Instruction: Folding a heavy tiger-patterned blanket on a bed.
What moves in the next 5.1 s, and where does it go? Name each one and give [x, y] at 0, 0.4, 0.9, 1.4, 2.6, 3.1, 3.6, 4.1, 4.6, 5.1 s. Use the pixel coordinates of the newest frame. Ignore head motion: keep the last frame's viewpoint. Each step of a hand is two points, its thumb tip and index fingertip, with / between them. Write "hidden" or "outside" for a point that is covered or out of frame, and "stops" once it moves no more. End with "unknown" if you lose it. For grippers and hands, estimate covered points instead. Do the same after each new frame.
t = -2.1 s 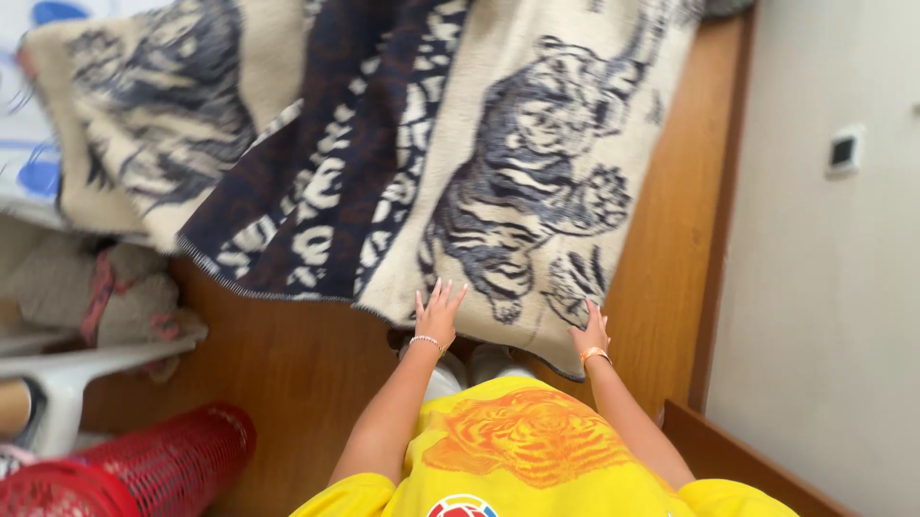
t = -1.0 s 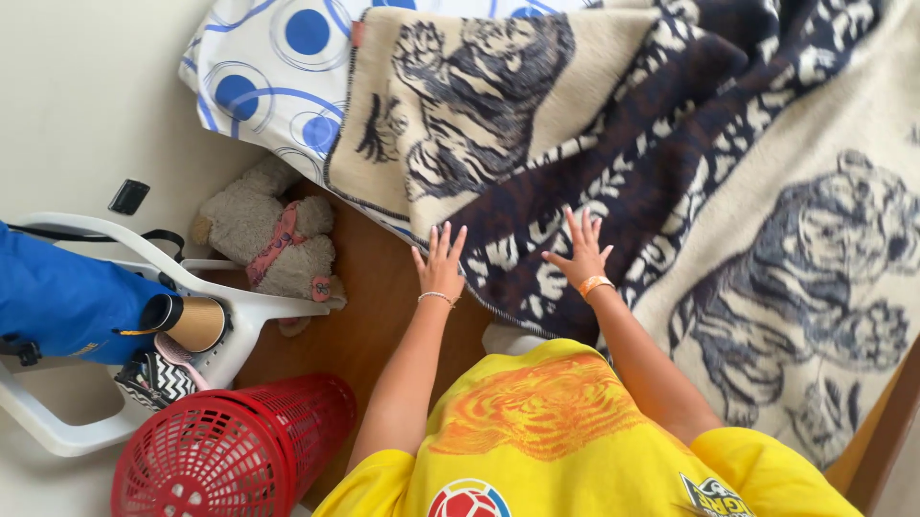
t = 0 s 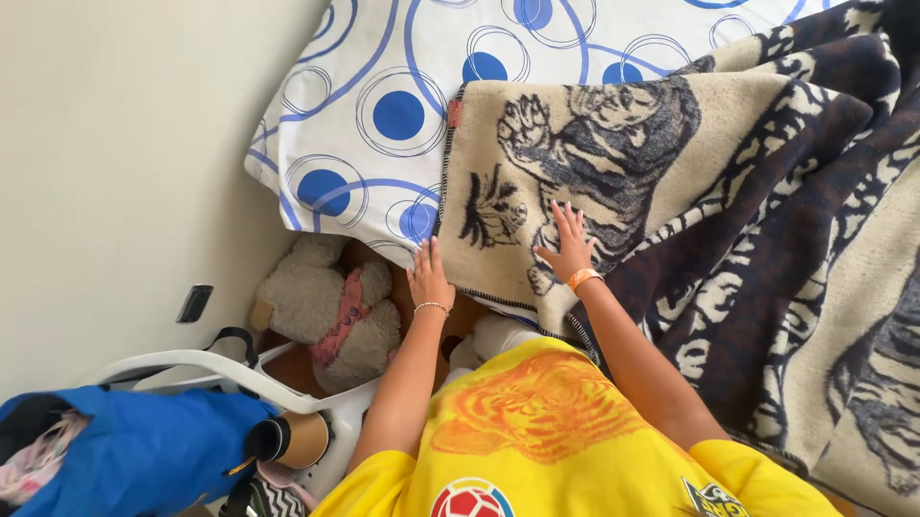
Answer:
beige and navy tiger-patterned blanket: [798, 223] [798, 223] [798, 223] [780, 190] [697, 162] [615, 161] [475, 119] [455, 85] [531, 107] [827, 172]
left hand: [449, 286]/[438, 237] [447, 256]/[430, 215] [460, 277]/[437, 246] [463, 261]/[438, 243] [480, 218]/[474, 206] [359, 184]/[357, 183] [233, 138]/[228, 142] [200, 137]/[195, 150] [259, 170]/[241, 158] [324, 126]/[284, 81]
right hand: [532, 252]/[550, 203] [530, 224]/[540, 178] [512, 210]/[521, 167] [521, 207]/[527, 161] [477, 171]/[500, 147] [441, 112]/[448, 119] [328, 66]/[330, 73] [284, 75]/[287, 76] [326, 87]/[339, 79] [352, 85]/[355, 30]

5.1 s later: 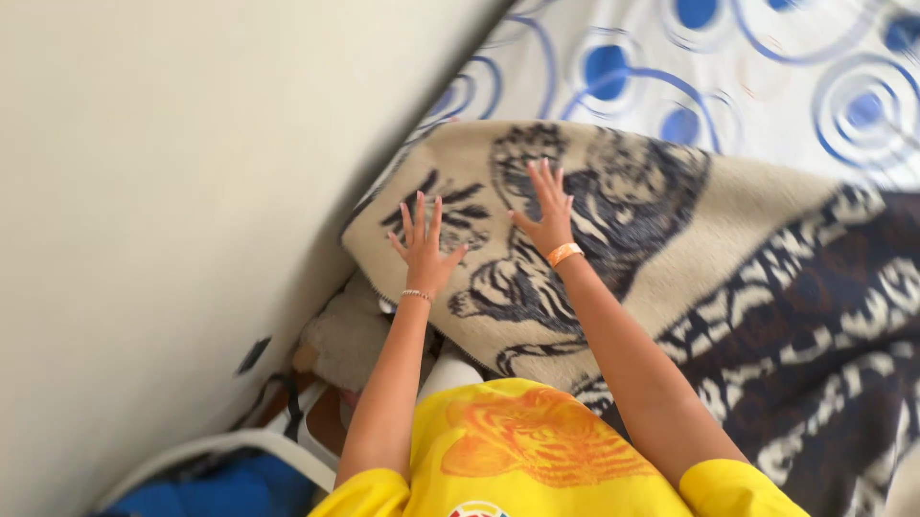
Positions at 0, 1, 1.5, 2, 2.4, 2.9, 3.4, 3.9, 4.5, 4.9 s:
left hand: [466, 246]/[440, 198] [655, 438]/[709, 411] outside outside outside outside outside outside outside outside
right hand: [509, 214]/[531, 162] [701, 502]/[761, 515] outside outside outside outside outside outside outside outside

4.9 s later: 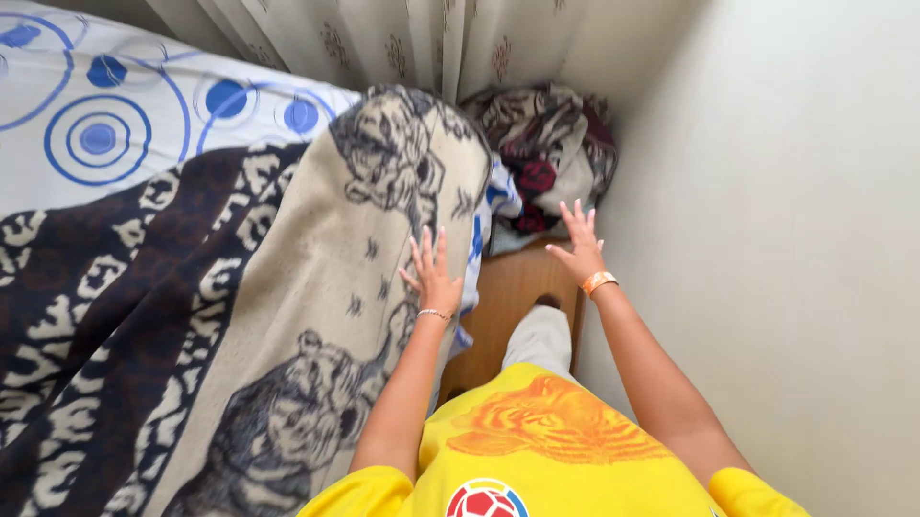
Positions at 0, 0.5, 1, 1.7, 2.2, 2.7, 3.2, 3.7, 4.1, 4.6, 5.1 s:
left hand: [460, 279]/[442, 228] [498, 141]/[472, 91] [432, 75]/[396, 34] [372, 71]/[321, 50] [385, 36]/[331, 18] [394, 34]/[341, 15] [340, 50]/[286, 38] [272, 47]/[212, 38] [257, 52]/[195, 46] [226, 74]/[172, 82] [187, 63]/[140, 80]
right hand: [546, 249]/[560, 202] [566, 103]/[565, 56] [501, 18]/outside outside outside outside outside outside outside outside [99, 16]/[56, 30]

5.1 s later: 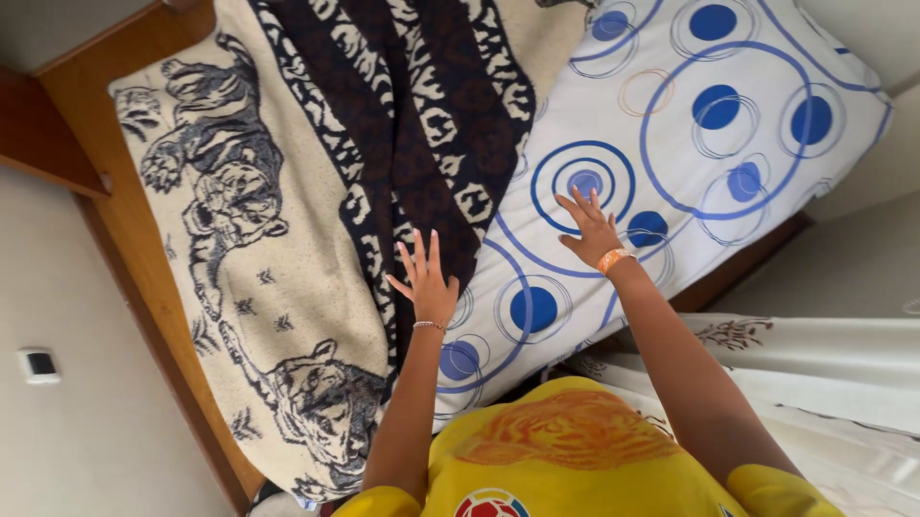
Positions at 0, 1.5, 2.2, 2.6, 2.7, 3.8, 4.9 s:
beige and navy tiger-patterned blanket: [374, 136] [374, 136] [387, 134] [387, 126] [405, 127] [410, 119] [422, 119]
left hand: [451, 281]/[435, 233] [497, 312]/[475, 293] [444, 259]/[442, 264] [480, 250]/[470, 253] [486, 248]/[488, 253] [493, 223]/[498, 224] [544, 248]/[515, 235]
right hand: [560, 241]/[555, 198] [537, 177]/[518, 146] [542, 182]/[523, 153] [545, 200]/[523, 173] [550, 205]/[527, 179] [511, 160]/[489, 156] [533, 155]/[542, 161]

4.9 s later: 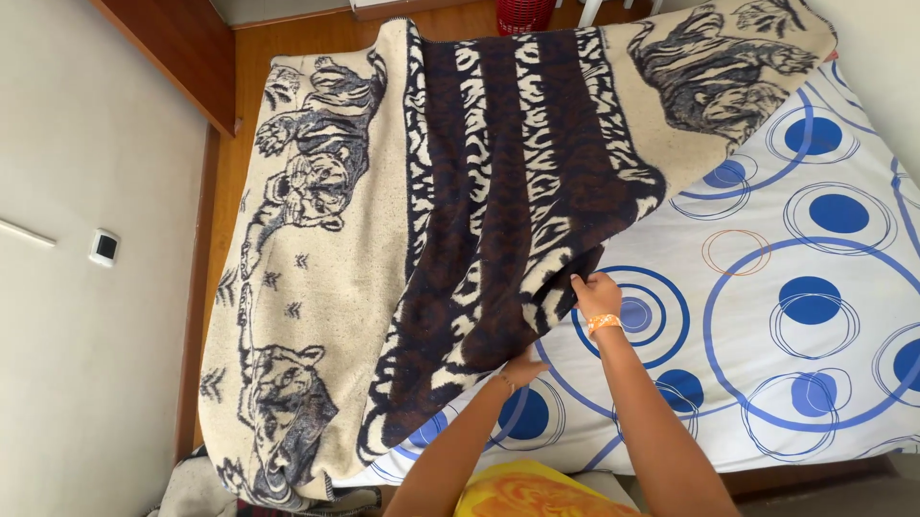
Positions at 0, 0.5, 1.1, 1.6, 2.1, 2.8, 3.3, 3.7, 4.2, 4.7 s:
beige and navy tiger-patterned blanket: [482, 201] [514, 216] stops
left hand: [549, 368]/[529, 339] [563, 345]/[536, 317] [751, 465]/[777, 432] [609, 330]/[621, 294] [453, 279]/[454, 257] [693, 474]/[716, 453] [619, 392]/[628, 373] [565, 312]/[572, 266] [577, 314]/[573, 276] [555, 367]/[544, 317]
right hand: [572, 276]/[580, 285] [594, 243]/[601, 201] [601, 225]/[603, 180] [581, 226]/[581, 181] [576, 222]/[577, 175] [583, 224]/[581, 178] [590, 230]/[588, 184] [596, 239]/[592, 194] [609, 259]/[610, 218] [618, 268]/[618, 230]

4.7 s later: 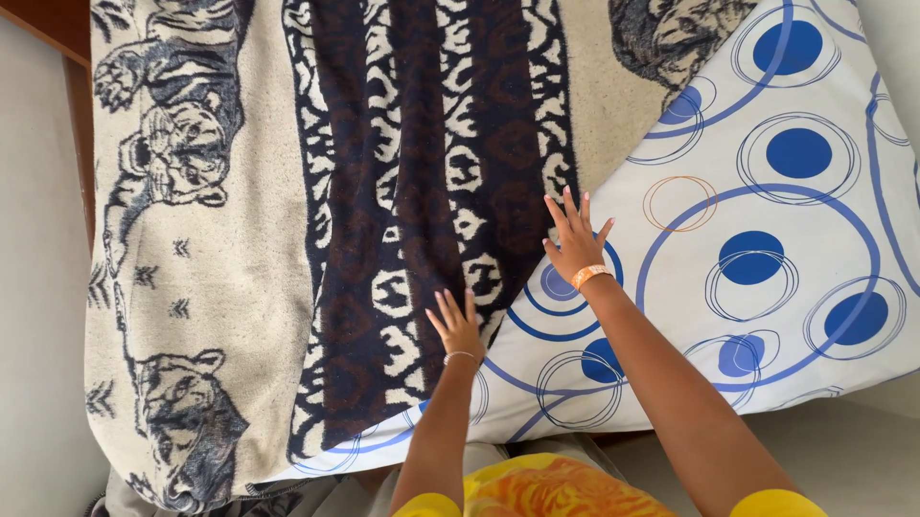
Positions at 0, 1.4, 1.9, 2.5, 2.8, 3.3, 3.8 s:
beige and navy tiger-patterned blanket: [410, 172] [381, 154] [379, 165] [376, 166] [381, 173] [377, 187] [380, 183]
left hand: [484, 345]/[470, 292] [394, 284]/[390, 274] [427, 293]/[441, 258] [431, 331]/[444, 308] [433, 325]/[431, 301] [467, 351]/[475, 324] [428, 323]/[439, 298]
right hand: [545, 241]/[544, 196] [472, 257]/[511, 231] [457, 263]/[473, 232] [515, 227]/[503, 222] [524, 247]/[534, 240] [483, 284]/[503, 284] [461, 324]/[470, 306]

